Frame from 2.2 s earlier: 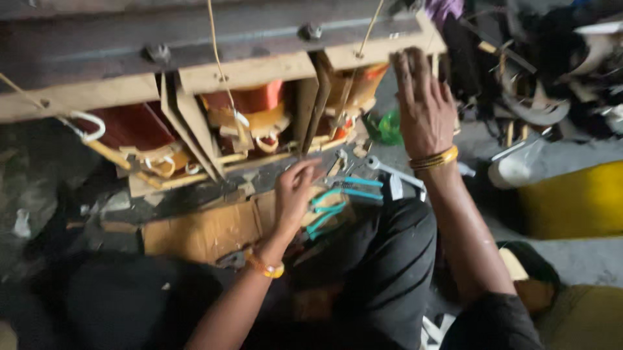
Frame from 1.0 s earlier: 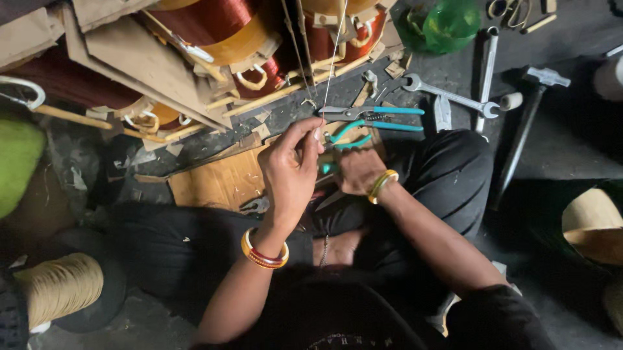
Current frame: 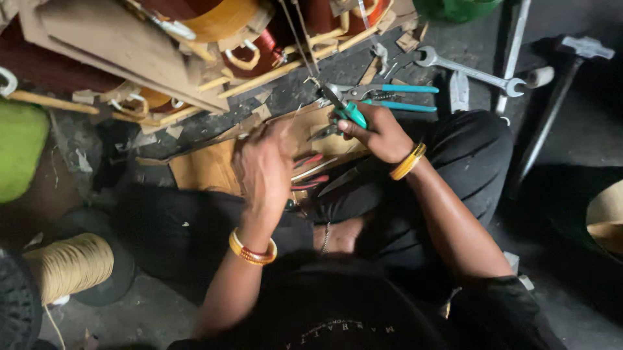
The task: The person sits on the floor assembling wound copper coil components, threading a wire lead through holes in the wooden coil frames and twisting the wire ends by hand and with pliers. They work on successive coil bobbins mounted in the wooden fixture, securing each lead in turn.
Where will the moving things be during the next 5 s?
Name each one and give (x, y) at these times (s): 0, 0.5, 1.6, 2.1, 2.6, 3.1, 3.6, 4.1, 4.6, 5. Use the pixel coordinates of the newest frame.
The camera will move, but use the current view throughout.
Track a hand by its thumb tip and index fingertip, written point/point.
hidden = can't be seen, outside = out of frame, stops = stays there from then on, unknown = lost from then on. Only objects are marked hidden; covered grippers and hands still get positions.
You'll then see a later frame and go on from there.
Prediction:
teal-handled side cutters: (346, 110) (361, 103) (317, 146) (320, 149) (315, 153) (295, 146) stops
white insulating sleeve: (315, 168) (323, 161) (289, 138) (298, 145) (284, 151) (239, 79) outside stops
thin coil wire lead: (366, 19) (366, 19) (366, 19) (366, 19) (366, 19) (366, 19) (366, 19) outside outside (376, 11)
left hand: (284, 141)/(286, 132) (320, 168)/(316, 157) (288, 140)/(297, 128) (295, 152)/(305, 137) (287, 167)/(294, 150) (242, 55)/(255, 11) outside outside outside outside
right hand: (341, 124)/(344, 123) (351, 115)/(362, 116) (313, 162)/(303, 138) (313, 163)/(304, 137) (313, 169)/(310, 146) (343, 116)/(336, 112) (353, 113)/(352, 107) (398, 131)/(396, 126) (422, 68)/(410, 50) (414, 70)/(406, 60)

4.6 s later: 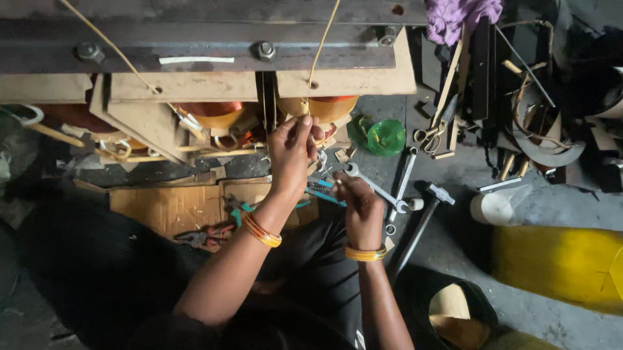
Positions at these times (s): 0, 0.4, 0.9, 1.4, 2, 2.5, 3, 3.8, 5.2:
thin coil wire lead: (315, 141) (322, 160) (324, 159) (324, 156) (328, 156) (329, 159) (327, 150) (322, 125) (328, 127)
left hand: (308, 118)/(317, 121) (311, 120)/(318, 123) (313, 119)/(320, 122) (315, 119)/(320, 122) (316, 118)/(319, 123) (316, 119)/(319, 123) (316, 119)/(322, 121) (317, 120)/(322, 115) (325, 115)/(325, 119)
right hand: (344, 189)/(338, 176) (338, 190)/(335, 182) (343, 189)/(341, 179) (337, 186)/(338, 173) (342, 186)/(343, 177) (343, 188)/(343, 177) (336, 171)/(333, 161) (326, 127)/(326, 119) (342, 150)/(343, 143)

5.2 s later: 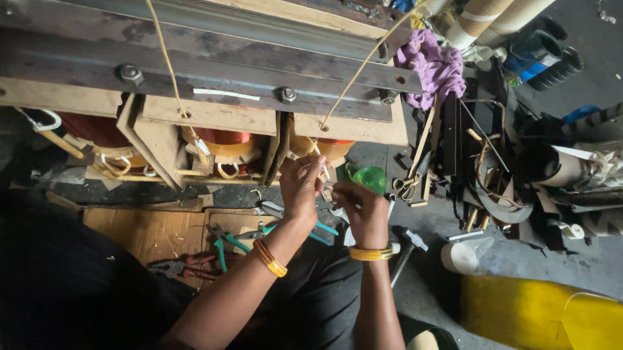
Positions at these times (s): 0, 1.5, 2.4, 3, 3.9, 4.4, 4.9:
long yellow-sleeved lead wire: (368, 60) (368, 60) (365, 61) (377, 71) (378, 67) (376, 64) (375, 56)
thin coil wire lead: (324, 168) (308, 153) (294, 151) (298, 146) (325, 152) (324, 156) (323, 146)
left hand: (322, 158)/(322, 161) (295, 165)/(296, 141) (311, 158)/(305, 142) (312, 142)/(317, 143) (322, 156)/(320, 147) (323, 156)/(318, 149) (317, 148)/(314, 145)
right hand: (336, 190)/(337, 184) (322, 152)/(325, 144) (324, 152)/(325, 144) (330, 152)/(326, 144) (335, 151)/(340, 141) (328, 174)/(337, 177) (327, 152)/(329, 145)

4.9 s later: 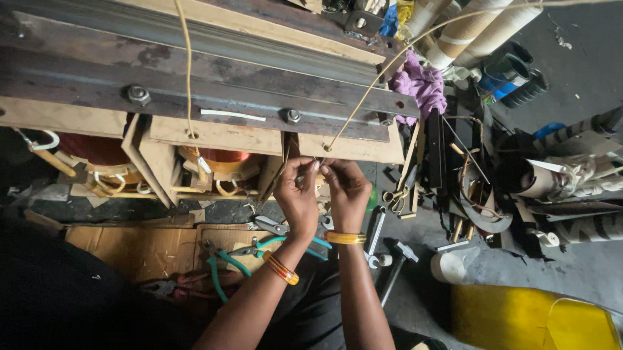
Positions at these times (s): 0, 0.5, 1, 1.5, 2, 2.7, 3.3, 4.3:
right hand: (324, 169)/(326, 162) (333, 162)/(340, 161) (334, 171)/(336, 166) (330, 159)/(334, 155) (317, 184)/(326, 184) (328, 159)/(334, 157) (332, 171)/(336, 169) (333, 171)/(339, 167)

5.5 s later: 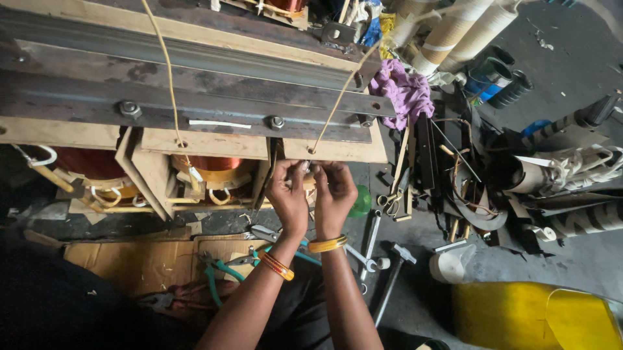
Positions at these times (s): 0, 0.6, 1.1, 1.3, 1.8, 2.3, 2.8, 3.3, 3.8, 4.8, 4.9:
teal-handled long-nose pliers: (251, 257) (251, 257) (251, 257) (251, 257) (251, 257) (251, 257) (251, 257) (251, 257) (251, 257) (303, 243) (321, 237)
long yellow-sleeved lead wire: (349, 85) (349, 84) (343, 85) (344, 84) (346, 83) (340, 84) (340, 87) (323, 97) (316, 110) (301, 134) (307, 129)
left hand: (302, 165)/(301, 163) (307, 176)/(304, 169) (301, 165)/(300, 163) (305, 172)/(304, 165) (299, 171)/(301, 166) (302, 169)/(304, 163) (300, 171)/(300, 166) (295, 168)/(294, 164) (286, 170)/(288, 174) (298, 173)/(299, 169) (298, 176)/(299, 170)
right hand: (318, 168)/(322, 165) (310, 180)/(318, 182) (317, 166)/(323, 162) (314, 165)/(325, 161) (322, 179)/(327, 178) (315, 166)/(324, 161) (321, 196)/(323, 191) (307, 262)/(310, 259) (296, 272)/(300, 259) (289, 255)/(287, 248) (305, 245)/(301, 246)

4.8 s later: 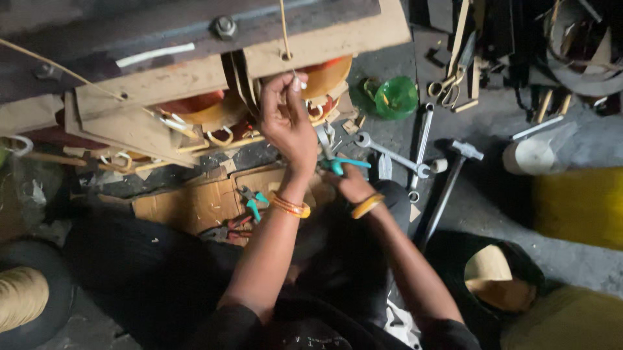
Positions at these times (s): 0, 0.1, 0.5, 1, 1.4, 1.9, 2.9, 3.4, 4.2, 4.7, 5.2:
teal-handled long-nose pliers: (332, 161) (347, 153) (342, 75) (312, 111) (301, 108) (286, 116) (290, 132) (333, 72) (328, 72) (329, 89) hidden
long yellow-sleeved lead wire: (283, 24) (289, 12) outside outside outside outside outside outside outside hidden hidden
thin coil wire lead: (296, 80) (298, 80) (307, 89) (308, 89) (310, 91) (303, 86) (312, 86) (308, 89) (308, 89) hidden hidden
left hand: (294, 83)/(295, 76) (296, 86)/(295, 78) (304, 94)/(300, 89) (307, 95)/(302, 85) (306, 101)/(302, 87) (307, 111)/(302, 89) (309, 97)/(308, 90) (308, 94)/(307, 85) (309, 95)/(308, 90) (289, 93)/(290, 96) unknown
right hand: (324, 174)/(322, 166) (337, 162)/(334, 163) (369, 99)/(362, 72) (338, 145)/(329, 159) (337, 148)/(332, 167) (319, 148)/(303, 169) (321, 158)/(301, 164) (378, 89)/(372, 58) (366, 91)/(368, 65) (347, 103)/(347, 65) (340, 194)/(353, 181)

